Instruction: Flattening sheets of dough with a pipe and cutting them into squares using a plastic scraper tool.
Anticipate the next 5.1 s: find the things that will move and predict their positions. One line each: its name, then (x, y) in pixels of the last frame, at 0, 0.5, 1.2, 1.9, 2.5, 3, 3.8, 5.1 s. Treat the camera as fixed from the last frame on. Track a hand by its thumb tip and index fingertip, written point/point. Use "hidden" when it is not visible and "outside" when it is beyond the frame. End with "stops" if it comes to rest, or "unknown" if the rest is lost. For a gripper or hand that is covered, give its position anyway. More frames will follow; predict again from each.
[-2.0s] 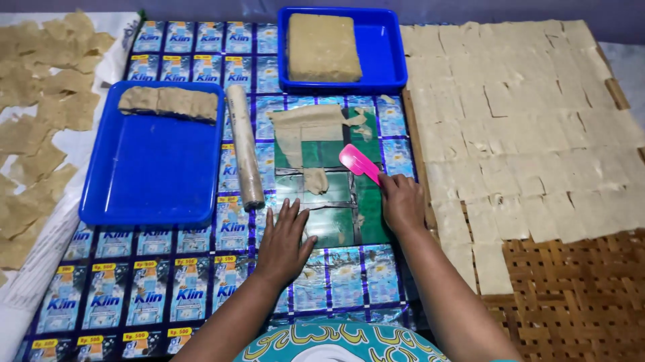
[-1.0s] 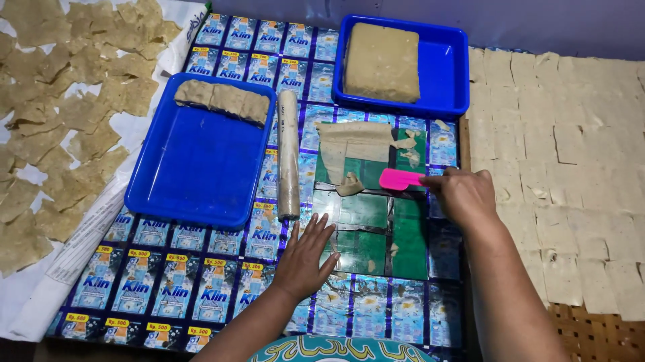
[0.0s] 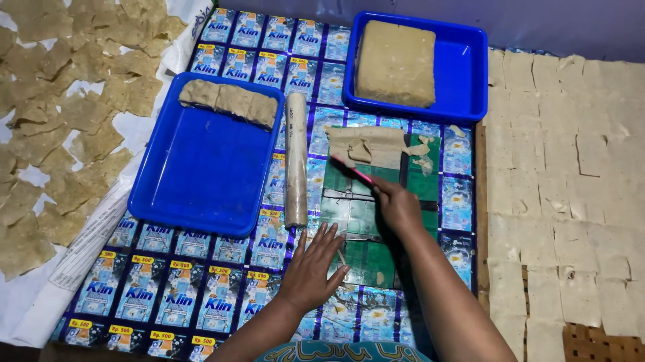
pink plastic scraper: (357, 174) (381, 161) (358, 260) stops
white pipe rolling pin: (296, 159) (296, 159) (293, 156) (359, 170) (370, 154) (372, 154) (359, 194) (356, 231)
thin dough sheet: (365, 146) (363, 142) (362, 144) (362, 144) (371, 138) (374, 137) (357, 146) (357, 146)
left hand: (346, 267)/(342, 236) (346, 265)/(341, 235) (301, 202)/(275, 171) (335, 181)/(340, 153) (347, 136)/(342, 135) (346, 119)/(345, 90) (347, 187)/(342, 169) (327, 221)/(331, 192)
right hand: (379, 191)/(372, 179) (406, 191)/(397, 169) (381, 269)/(375, 253) (391, 150)/(404, 157) (403, 137)/(410, 140) (404, 122)/(409, 96) (389, 197)/(389, 191) (381, 189)/(385, 198)

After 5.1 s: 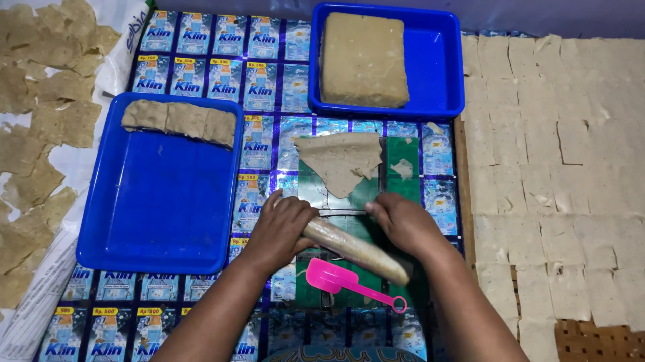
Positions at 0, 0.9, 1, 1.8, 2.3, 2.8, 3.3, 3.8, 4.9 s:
white pipe rolling pin: (348, 246) (356, 159) (355, 163) (359, 220) (386, 219) (353, 159) (336, 157) (333, 179) (333, 147)
thin dough sheet: (340, 160) (351, 150) (349, 151) (361, 164) (330, 156) (349, 150) (336, 145) (332, 155) (334, 161)
left hand: (316, 244)/(317, 213) (333, 150)/(324, 129) (330, 158)/(322, 136) (339, 179)/(345, 151) (391, 158)/(391, 131) (320, 131)/(309, 128) (298, 135)/(295, 101) (303, 168)/(297, 144) (297, 107)/(285, 79)
right hand: (370, 206)/(375, 212) (392, 147)/(400, 126) (391, 154)/(399, 132) (368, 264)/(388, 238) (379, 264)/(413, 236) (393, 179)/(393, 157) (360, 130)/(369, 100) (359, 167)/(371, 140) (362, 105)/(368, 70)

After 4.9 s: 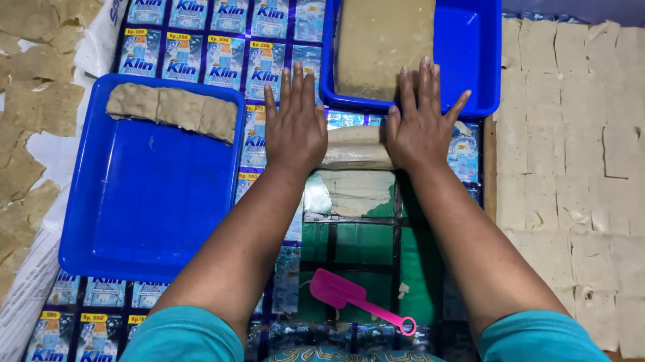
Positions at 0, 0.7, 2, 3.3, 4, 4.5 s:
pink plastic scraper: (356, 299) (356, 299) (356, 299) (360, 282) (455, 192) (452, 150)
white pipe rolling pin: (357, 156) (353, 177) (355, 155) (328, 181) (284, 187) (286, 183)
thin dough sheet: (357, 173) (353, 159) (356, 167) (367, 155) stops
left hand: (318, 108)/(306, 74) (319, 158)/(310, 128) (320, 117)/(306, 81) (314, 237)/(287, 210) (297, 243)/(291, 216) (296, 241)/(292, 216)
right hand: (394, 109)/(406, 67) (384, 160)/(391, 128) (385, 119)/(396, 81) (361, 314)/(367, 285) (468, 209)/(461, 206) (456, 150)/(452, 136)

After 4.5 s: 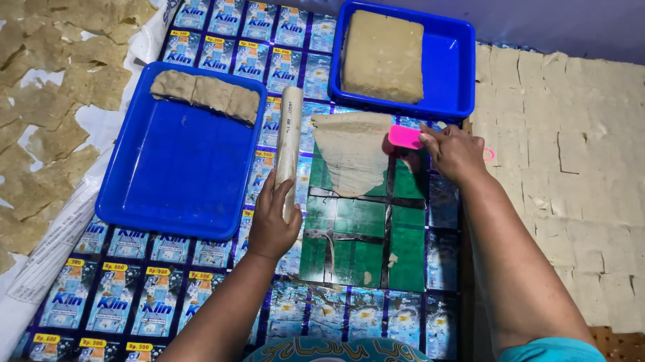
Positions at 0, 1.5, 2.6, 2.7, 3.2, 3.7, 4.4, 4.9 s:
pink plastic scraper: (423, 142) (415, 138) (364, 152) (361, 178) (346, 218) (344, 198) (370, 176) (392, 200)
right hand: (426, 136)/(422, 129) (410, 141)/(412, 139) (363, 157)/(371, 153) (356, 178)/(365, 175) (341, 217)/(350, 219) (340, 195)/(349, 197) (365, 173)/(375, 178) (388, 198)/(397, 203)

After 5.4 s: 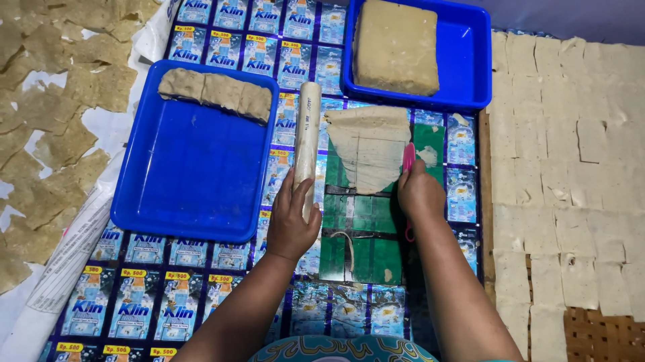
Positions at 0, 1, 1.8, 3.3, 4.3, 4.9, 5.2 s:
pink plastic scraper: (409, 175) (433, 159) (395, 158) (439, 193) (448, 162) (428, 173) (431, 177)
cut dough square: hidden (378, 151) (378, 151) (378, 151) (384, 145) (358, 140) (368, 146)
left hand: (314, 204)/(313, 179) (314, 203)/(313, 178) (314, 203)/(313, 178) (349, 190)/(345, 163) (401, 151)/(396, 148) (349, 127)/(337, 112) (371, 137)/(360, 112)
right hand: (406, 173)/(415, 176) (432, 159)/(433, 162) (391, 165)/(392, 159) (446, 202)/(427, 201) (458, 178)/(447, 174) (415, 191)/(424, 167) (408, 167)/(393, 157)

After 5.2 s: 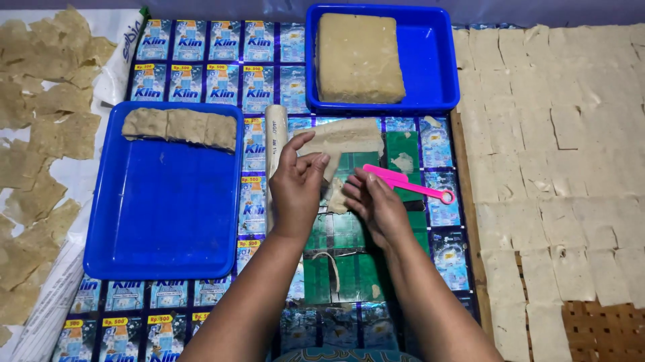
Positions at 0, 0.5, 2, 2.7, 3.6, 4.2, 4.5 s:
pink plastic scraper: (401, 182) (401, 182) (401, 182) (401, 182) (407, 191) (425, 206) (434, 211)
thin dough sheet: (343, 137) (343, 137) (343, 137) (343, 137) (353, 145) (357, 140) (351, 163)
cut dough square: (324, 164) (400, 236) (575, 328) (565, 333) stops
left hand: (325, 155)/(309, 132) (377, 225)/(378, 217) (462, 337)/(466, 323) (456, 330)/(464, 318) (342, 173)/(349, 153) (357, 145)/(357, 133) (355, 173)/(361, 160)
right hand: (372, 179)/(359, 169) (440, 238)/(421, 230) (600, 360)/(602, 340) (589, 354)/(607, 345) (430, 212)/(428, 201) (449, 232)/(445, 219) (453, 238)/(448, 225)

